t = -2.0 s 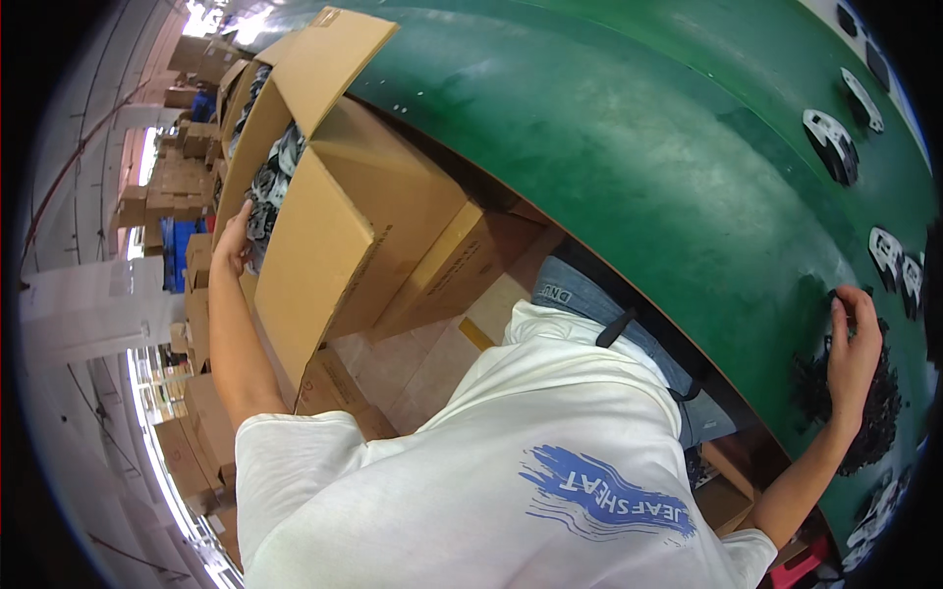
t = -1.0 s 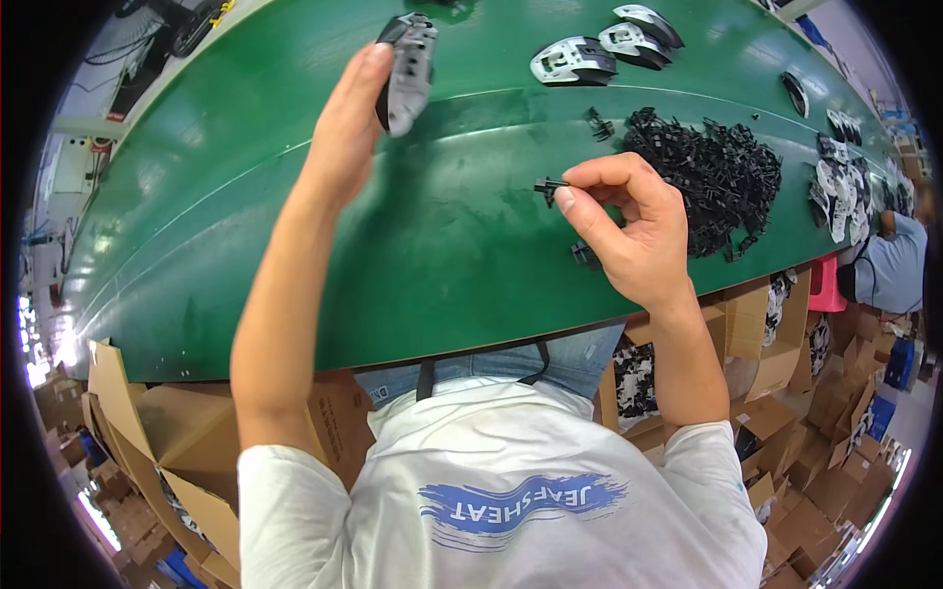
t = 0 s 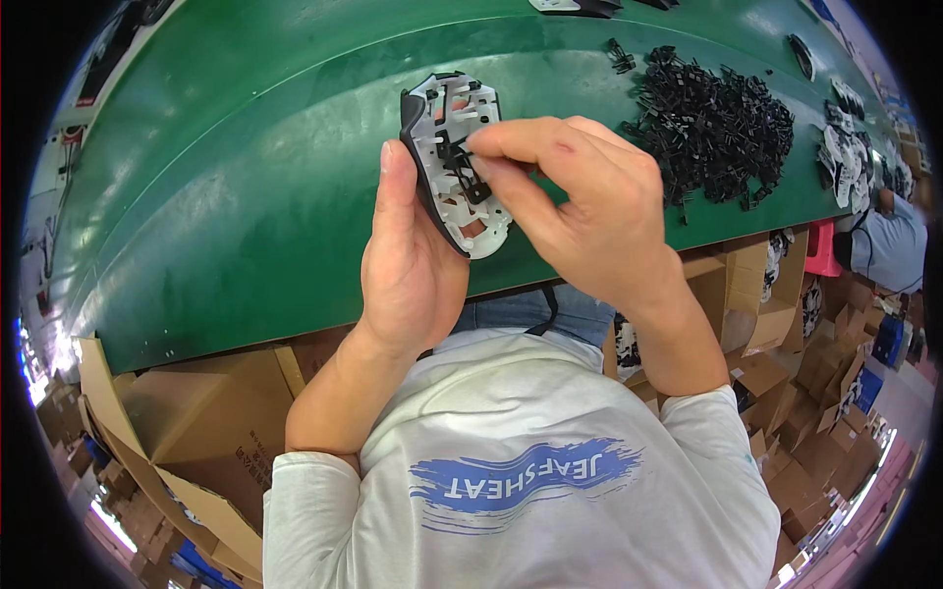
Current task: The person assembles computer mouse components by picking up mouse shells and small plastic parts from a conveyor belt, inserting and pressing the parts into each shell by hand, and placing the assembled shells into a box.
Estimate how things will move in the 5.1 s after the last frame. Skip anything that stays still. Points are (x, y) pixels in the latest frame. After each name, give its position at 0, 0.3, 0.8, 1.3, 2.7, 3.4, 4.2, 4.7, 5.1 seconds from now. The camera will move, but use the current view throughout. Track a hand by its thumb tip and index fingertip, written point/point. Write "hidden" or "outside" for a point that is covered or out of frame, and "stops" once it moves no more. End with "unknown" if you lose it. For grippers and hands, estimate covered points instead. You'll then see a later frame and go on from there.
black and white mouse shell: (457, 162) (475, 172) (500, 190) (517, 187) (313, 336) (197, 507) hidden hidden hidden
small black plastic insert: (461, 166) (477, 169) (493, 183) (517, 181) (324, 328) hidden hidden hidden hidden
small black plastic insert: hidden hidden hidden hidden hidden hidden (607, 176) (575, 217) (525, 252)
left hand: (372, 149)/(468, 112) (385, 151)/(488, 118) (417, 159)/(516, 138) (440, 181)/(503, 144) (312, 366)/(291, 277) (178, 507)/(186, 504) outside outside outside
right hand: (490, 161)/(495, 143) (512, 173)/(516, 172) (527, 188)/(524, 165) (547, 187)/(540, 114) (589, 100)/(584, 50) (622, 62)/(602, 42) (622, 172)/(623, 153) (580, 218)/(580, 198) (536, 260)/(527, 242)

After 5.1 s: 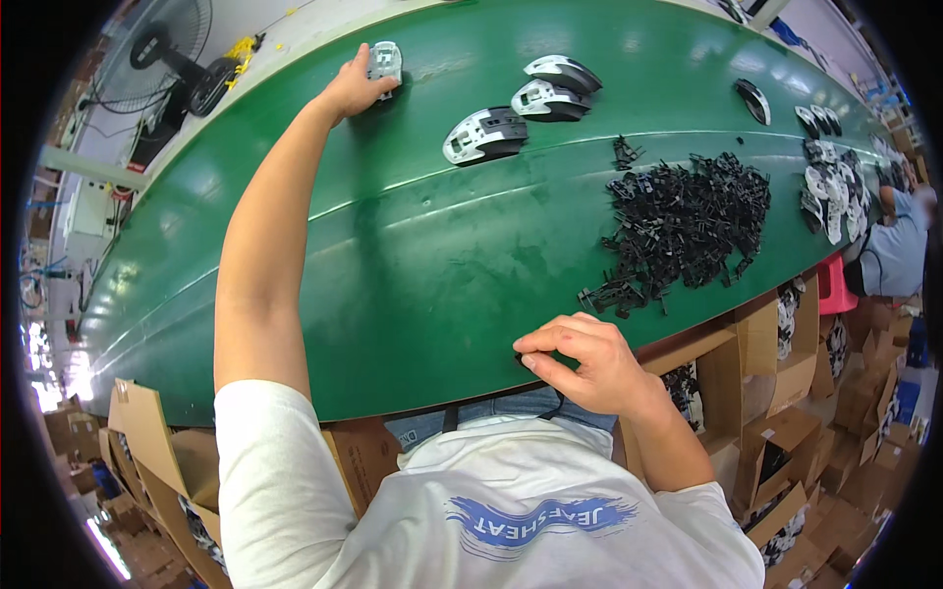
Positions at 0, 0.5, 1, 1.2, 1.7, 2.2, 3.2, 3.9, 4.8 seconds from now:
black and white mouse shell: (385, 68) (451, 169) (474, 283) (501, 305) (507, 332) (487, 322) (510, 334) (509, 323) (520, 327)
small black plastic insert: (523, 356) (522, 319) (508, 289) (530, 255) (507, 284) (487, 314) (507, 324) (509, 315) (520, 319)
left hand: (392, 77)/(360, 42) (453, 165)/(461, 132) (442, 295)/(439, 236) (452, 338)/(459, 254) (435, 317)/(500, 298) (458, 346)/(476, 268) (454, 339)/(505, 280) (456, 318)/(497, 278) (510, 356)/(505, 291)
right hand: (532, 362)/(524, 349) (537, 321)/(535, 291) (523, 291)/(531, 252) (548, 256)/(557, 219) (523, 288)/(532, 241) (509, 311)/(507, 307) (536, 335)/(526, 304) (539, 326)/(526, 300) (533, 319)/(538, 265)

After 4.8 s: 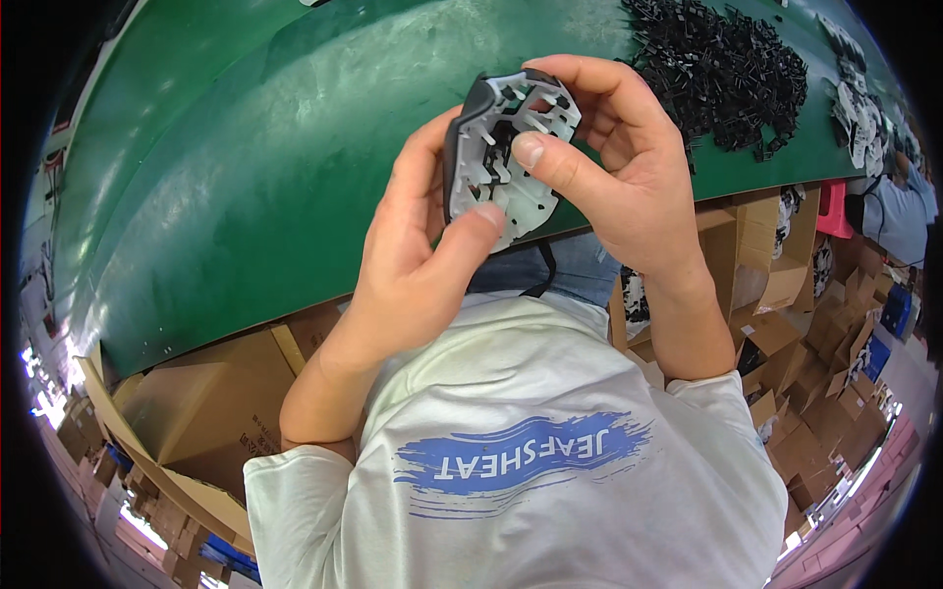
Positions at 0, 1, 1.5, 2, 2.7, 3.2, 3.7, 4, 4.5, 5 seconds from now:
black and white mouse shell: (505, 158) (499, 152) (408, 198) (153, 507) hidden hidden hidden hidden hidden hidden
black and white mouse shell: outside outside outside outside outside outside (375, 96) (403, 136) (435, 139) (452, 142)
small black plastic insert: (501, 150) (491, 148) (411, 191) (148, 504) hidden hidden hidden hidden hidden hidden
small black plastic insert: hidden hidden hidden hidden hidden (556, 114) (443, 92) (397, 134) (436, 126) (445, 136)
left hand: (487, 209)/(476, 112) (470, 172)/(456, 112) (394, 231)/(383, 140) (159, 552)/(136, 512) (154, 526)/(152, 518) outside (265, 31)/outside (293, 86)/(408, 27) (329, 89)/(442, 37) (360, 79)/(474, 47)
right hand: (524, 150)/(531, 69) (500, 175)/(519, 58) (516, 179)/(473, 53) (611, 117)/(569, 72) (586, 64)/(586, 50) (586, 121)/(597, 107) (500, 99)/(486, 71) (446, 128)/(443, 107) (479, 115)/(479, 100) (491, 130)/(485, 122)

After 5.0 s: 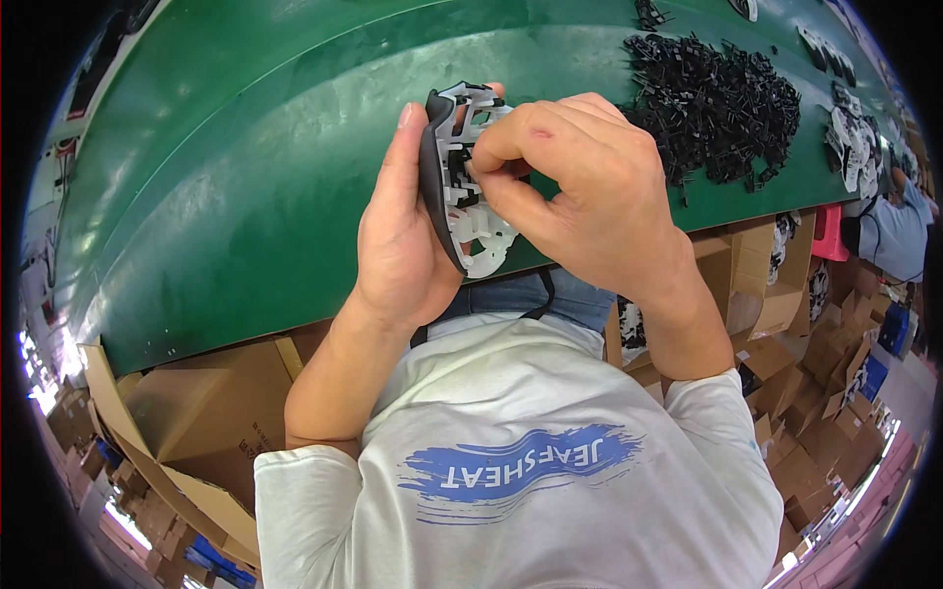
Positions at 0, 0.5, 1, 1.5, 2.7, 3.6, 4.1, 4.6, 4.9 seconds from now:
black and white mouse shell: (466, 177) (464, 182) (511, 168) (503, 157) (538, 274) (164, 414) (152, 476) hidden hidden
small black plastic insert: (463, 174) (461, 179) (510, 166) (499, 159) hidden (157, 404) hidden hidden hidden
left hand: (389, 116)/(490, 92) (379, 116)/(486, 91) (476, 176)/(504, 115) (481, 189)/(476, 122) (547, 276)/(499, 266) (128, 463)/(130, 354) (133, 471)/(137, 458) (73, 441)/(73, 432) (166, 84)/(166, 49)
right hand: (502, 169)/(499, 163) (505, 209)/(488, 150) (539, 153)/(542, 72) (523, 174)/(525, 82) (541, 247)/(557, 219) (595, 175)/(551, 108) (629, 143)/(593, 96) (622, 126)/(607, 106) (598, 117)/(586, 96)

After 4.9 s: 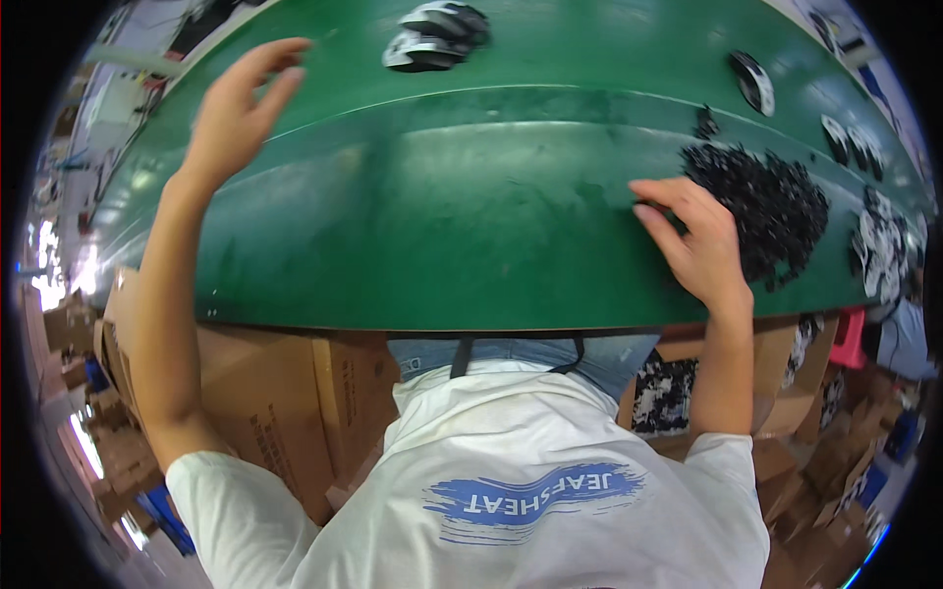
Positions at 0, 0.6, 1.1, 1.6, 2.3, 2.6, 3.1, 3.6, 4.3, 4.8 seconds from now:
black and white mouse shell: (423, 53) (403, 32) (494, 157) (529, 230) (546, 256) (556, 257) (556, 262) (578, 254) (565, 242) (566, 241)
small black plastic insert: (642, 205) (639, 225) (612, 233) (532, 238) (546, 256) (556, 252) (555, 258) (580, 252) (561, 240) (561, 240)
left hand: (296, 77)/(299, 44) (419, 29)/(402, 8) (437, 108)/(507, 99) (465, 181)/(535, 169) (501, 199)/(563, 204) (507, 200)/(572, 207) (508, 204)/(573, 204) (556, 259)/(579, 225) (545, 261)/(545, 208) (544, 259)/(544, 207)
right hand: (648, 208)/(641, 189) (640, 232)/(644, 214) (608, 240)/(612, 222) (550, 243)/(551, 202) (566, 246)/(578, 221) (574, 249)/(587, 243) (578, 285)/(572, 246) (603, 255)/(619, 191) (570, 255)/(602, 179) (565, 262)/(595, 188)

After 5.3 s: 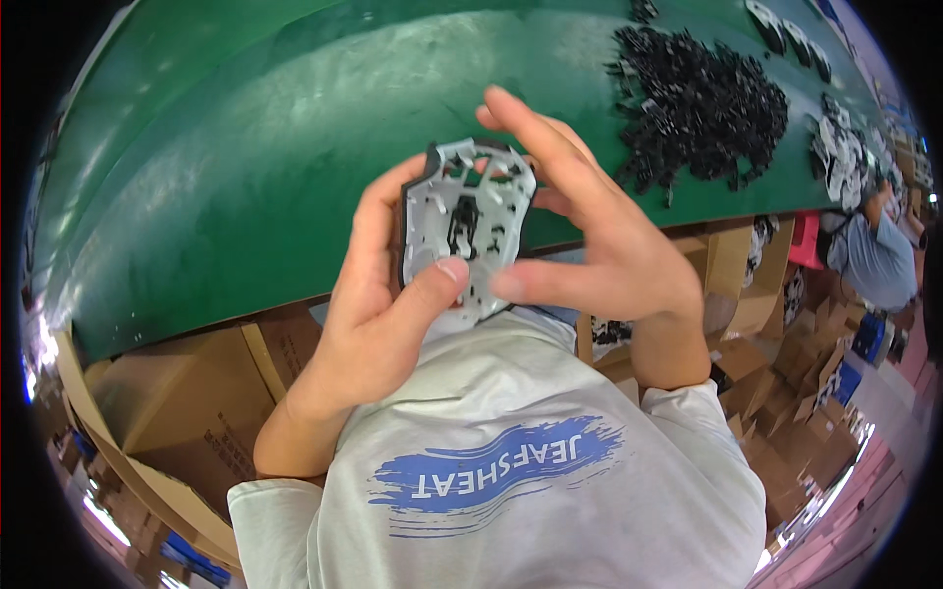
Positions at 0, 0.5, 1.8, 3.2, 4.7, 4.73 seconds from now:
black and white mouse shell: (464, 233) (158, 425) hidden hidden hidden hidden
black and white mouse shell: hidden hidden outside (442, 132) (466, 176) (470, 174)
small black plastic insert: (463, 225) (154, 422) hidden hidden hidden hidden
small black plastic insert: hidden hidden (555, 125) (440, 120) (465, 169) (470, 167)
left hand: (450, 259)/(428, 156) (129, 481)/(114, 379) outside (325, 85)/(465, 73) (350, 114)/(479, 94) (361, 121)/(478, 98)
right hand: (501, 272)/(497, 98) (625, 65)/(614, 39) (568, 128)/(580, 123) (469, 117)/(484, 110) (507, 172)/(502, 74) (513, 162)/(512, 66)

